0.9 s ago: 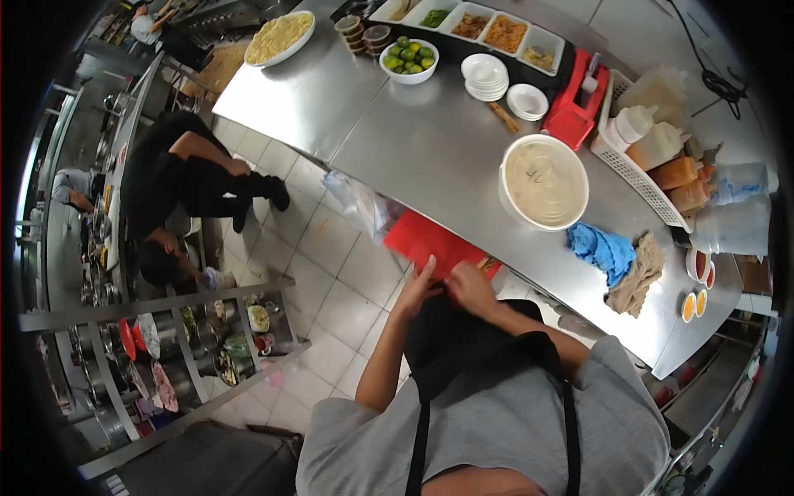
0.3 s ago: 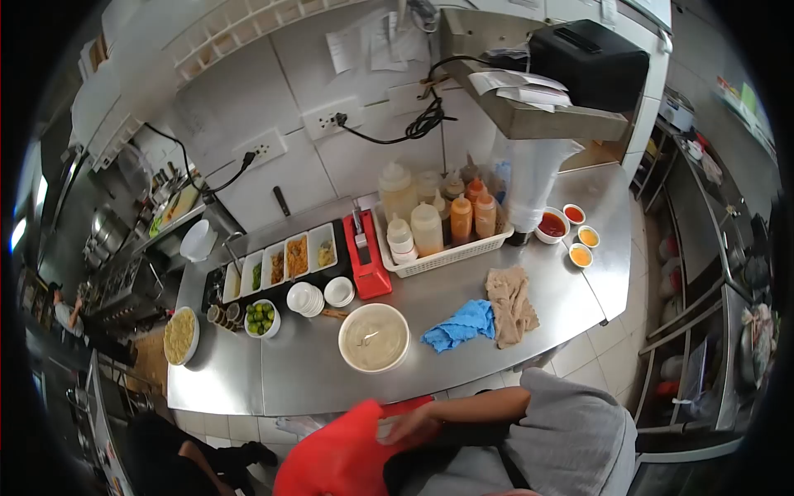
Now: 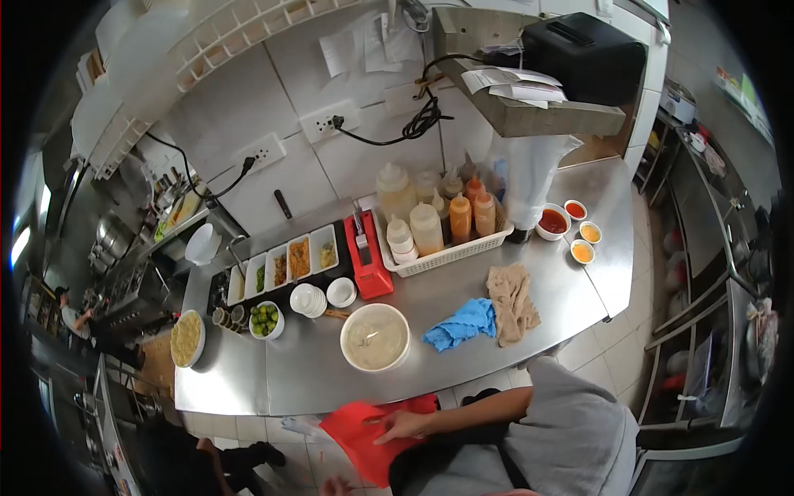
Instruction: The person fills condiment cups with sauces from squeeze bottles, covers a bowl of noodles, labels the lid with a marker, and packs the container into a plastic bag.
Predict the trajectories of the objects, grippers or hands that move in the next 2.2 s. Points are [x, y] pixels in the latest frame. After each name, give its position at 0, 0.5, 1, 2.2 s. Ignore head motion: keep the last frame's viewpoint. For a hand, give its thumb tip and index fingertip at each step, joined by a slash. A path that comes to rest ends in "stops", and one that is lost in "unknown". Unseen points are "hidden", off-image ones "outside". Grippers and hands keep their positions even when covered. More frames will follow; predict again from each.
red plastic bag: [366, 440] [399, 441] [391, 440] [343, 460]
white lidded noodle container: [375, 337] [375, 337] [375, 337] [410, 413]
left hand: [334, 475]/[337, 474] [341, 475]/[346, 474] [328, 440]/[339, 431] [339, 416]/[346, 411]
right hand: [374, 443]/[374, 437] [416, 431]/[419, 428] [448, 418]/[455, 415] [397, 378]/[379, 388]

